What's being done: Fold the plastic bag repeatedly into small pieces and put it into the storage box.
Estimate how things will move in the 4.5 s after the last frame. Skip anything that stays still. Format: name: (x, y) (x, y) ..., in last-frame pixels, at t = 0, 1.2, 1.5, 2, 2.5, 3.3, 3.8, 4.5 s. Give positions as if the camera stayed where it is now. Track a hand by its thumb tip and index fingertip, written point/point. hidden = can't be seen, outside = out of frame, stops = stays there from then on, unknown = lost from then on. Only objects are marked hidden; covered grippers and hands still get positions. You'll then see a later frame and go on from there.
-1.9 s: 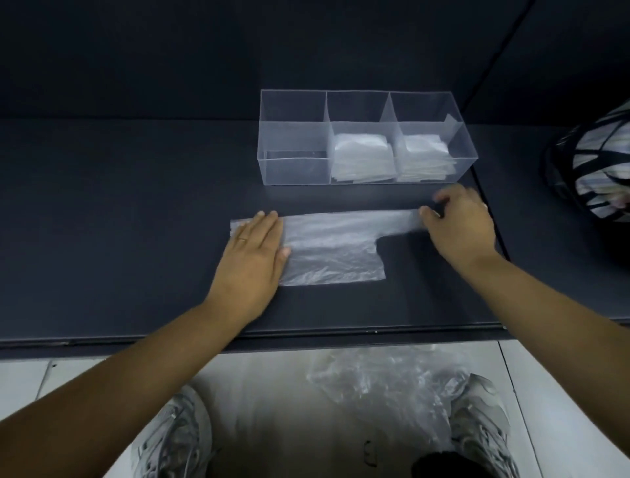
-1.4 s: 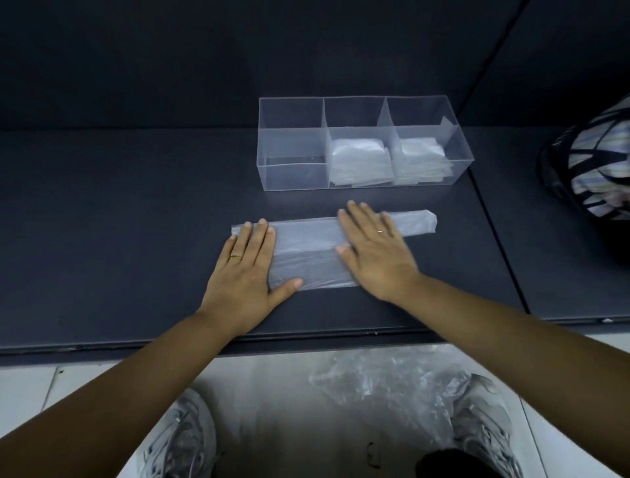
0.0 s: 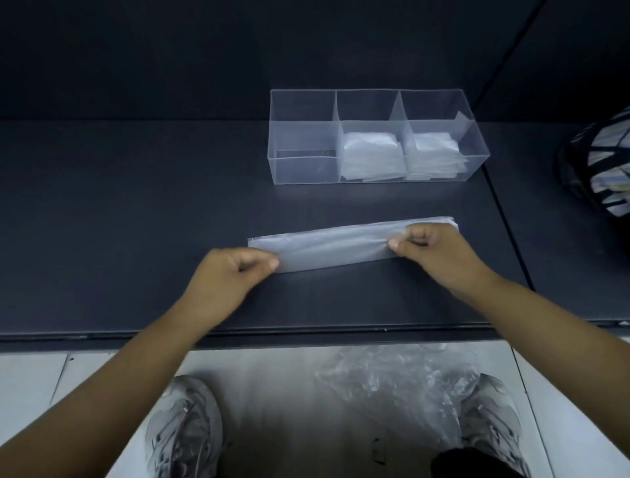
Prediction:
translucent plastic bag: (340, 245) (351, 243) (353, 243) (368, 268) (357, 258) (323, 248) (331, 262) (335, 274)
left hand: (277, 261)/(285, 264) (323, 286)/(305, 240) (323, 285)/(305, 238) (317, 286)/(319, 235) (423, 263)/(438, 254) (322, 208)/(340, 205) (322, 227)/(339, 229) (289, 228)/(289, 237)
right hand: (387, 244)/(391, 254) (397, 266)/(407, 216) (442, 221)/(443, 209) (457, 292)/(457, 281) (482, 232)/(448, 232) (351, 247)/(336, 228) (354, 307)/(353, 301) (369, 302)/(370, 299)

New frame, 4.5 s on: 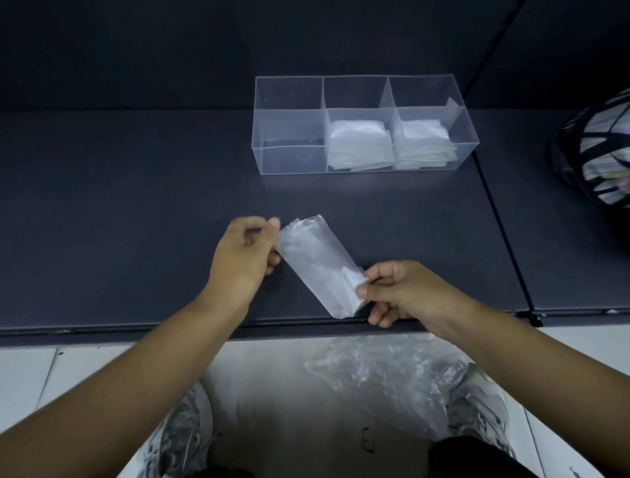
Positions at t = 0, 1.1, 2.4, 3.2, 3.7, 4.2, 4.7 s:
translucent plastic bag: (321, 265) (322, 278) (310, 274) (307, 271) (305, 270) (336, 273) (439, 114)
left hand: (272, 219)/(274, 228) (287, 278)/(288, 242) (314, 290)/(298, 322) (307, 294)/(294, 254) (315, 295)/(282, 242) (348, 284)/(300, 212) (348, 154)/(352, 145)
right hand: (355, 293)/(356, 290) (347, 292)/(354, 301) (344, 311)/(326, 260) (310, 275)/(321, 265) (317, 273)/(327, 272) (340, 268)/(343, 241) (449, 120)/(460, 129)

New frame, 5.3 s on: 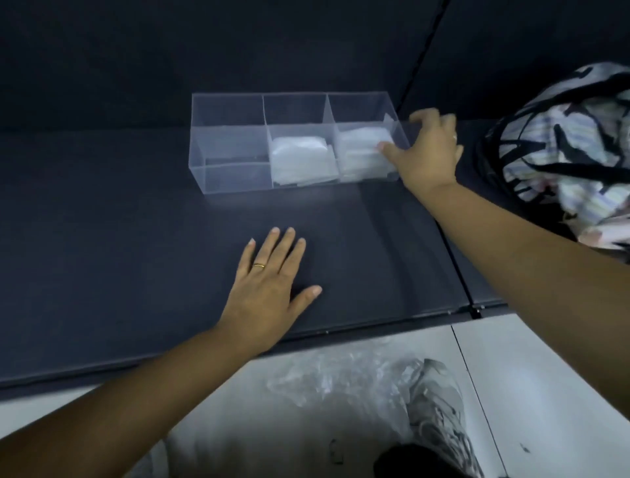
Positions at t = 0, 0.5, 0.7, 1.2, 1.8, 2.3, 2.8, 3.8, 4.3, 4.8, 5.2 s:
translucent plastic bag: (349, 384) (349, 384) (336, 391) (316, 344) (284, 298) (286, 287) (304, 307) (215, 301) (251, 275) (235, 279) (248, 271)
left hand: (318, 284)/(301, 233) (307, 309)/(292, 261) (307, 307)/(292, 261) (295, 301)/(298, 304) (255, 222)/(226, 185) (266, 206)/(270, 212) (215, 220)/(196, 235) (190, 221)/(195, 234) (185, 218)/(192, 227) (199, 329)/(205, 341) (181, 323)/(185, 329)
right hand: (381, 146)/(408, 128) (372, 405)/(365, 357) (368, 392)/(369, 389) (347, 265)/(353, 271) (335, 274)/(352, 258) (358, 260)/(363, 268) (359, 209)/(365, 222) (365, 288)/(365, 287) (405, 195)/(410, 188) (308, 329)/(304, 325) (395, 259)/(417, 298)

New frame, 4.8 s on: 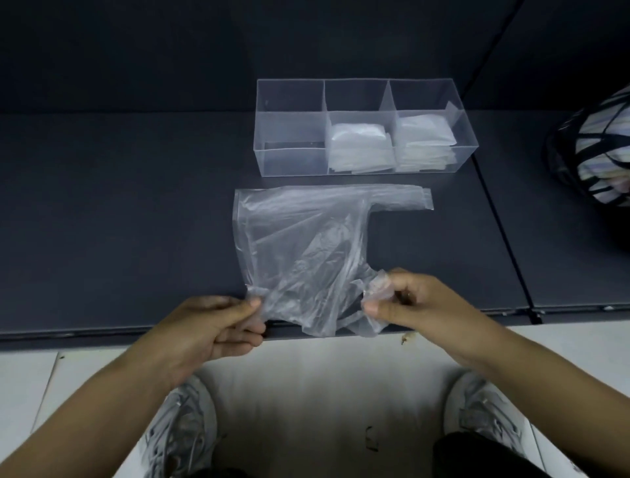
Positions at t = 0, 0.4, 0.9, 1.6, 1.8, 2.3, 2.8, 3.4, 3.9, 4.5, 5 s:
translucent plastic bag: (305, 254) (316, 248) (332, 251) (325, 256) (336, 255) (321, 259) (314, 256) (321, 241) (333, 228) (327, 239) (328, 236)
left hand: (260, 300)/(260, 313) (242, 294)/(242, 300) (260, 305)/(263, 317) (295, 246)/(279, 205) (298, 247)/(277, 204) (278, 337)/(286, 326) (223, 259)/(235, 258) (251, 214)/(259, 205) (304, 268)/(279, 219) (313, 273)/(281, 216) (323, 280)/(318, 250)
right hand: (368, 309)/(361, 306) (459, 249)/(477, 292) (483, 271)/(483, 269) (349, 231)/(360, 196) (445, 227)/(475, 200) (331, 334)/(332, 313) (454, 274)/(440, 291) (417, 206)/(427, 221) (293, 244)/(285, 211) (394, 242)/(399, 214) (384, 259)/(387, 267)

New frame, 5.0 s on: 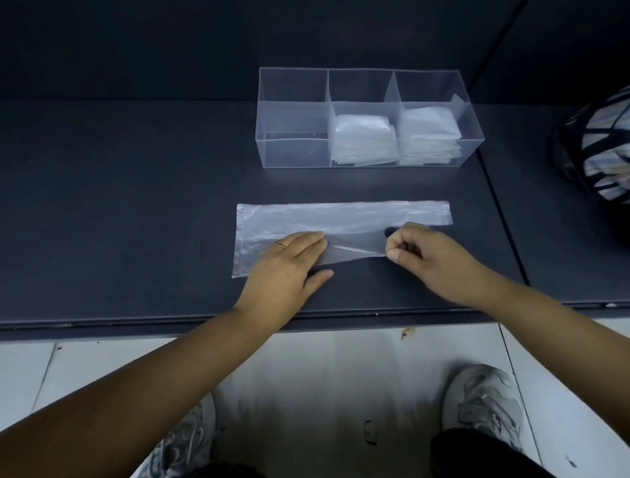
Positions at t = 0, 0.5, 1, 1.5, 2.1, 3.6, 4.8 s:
translucent plastic bag: (330, 229) (328, 232) (321, 229) (335, 228) (349, 228) (388, 255) (346, 254)
left hand: (324, 273)/(320, 243) (312, 261)/(313, 260) (240, 217)/(244, 223) (311, 265)/(292, 213) (313, 265)/(294, 214) (394, 255)/(426, 253) (368, 316)/(365, 275)
right hand: (387, 253)/(390, 261) (359, 247)/(354, 247) (378, 219)/(382, 222) (376, 216)/(371, 195) (430, 234)/(436, 201) (496, 207)/(443, 222) (386, 276)/(381, 275)

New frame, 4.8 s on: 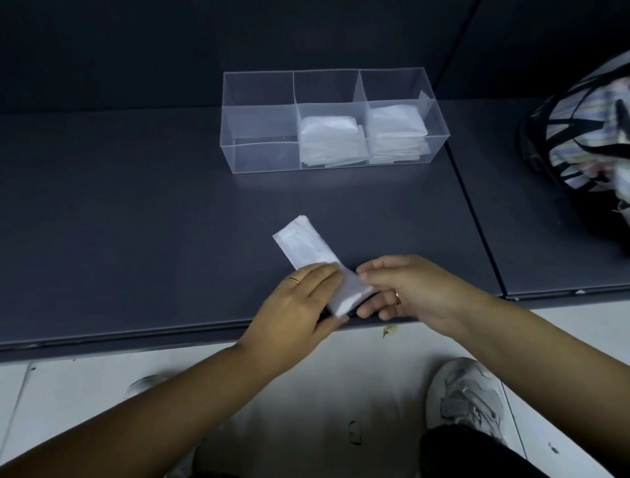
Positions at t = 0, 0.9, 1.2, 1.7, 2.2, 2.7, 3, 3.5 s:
translucent plastic bag: (317, 256) (312, 247) (315, 248) (316, 247) (311, 249) (319, 176) (333, 124) (318, 137)
left hand: (341, 317)/(337, 276) (286, 231)/(275, 213) (309, 259)/(299, 219) (315, 265)/(290, 220) (321, 258)/(279, 208) (309, 171)/(307, 170) (289, 168)/(277, 135) (295, 182)/(274, 128)
right hand: (357, 276)/(353, 275) (334, 250)/(333, 252) (331, 249)/(333, 245) (343, 243)/(347, 240) (321, 255)/(327, 238) (336, 175)/(346, 178) (351, 122)/(364, 127) (309, 141)/(322, 154)

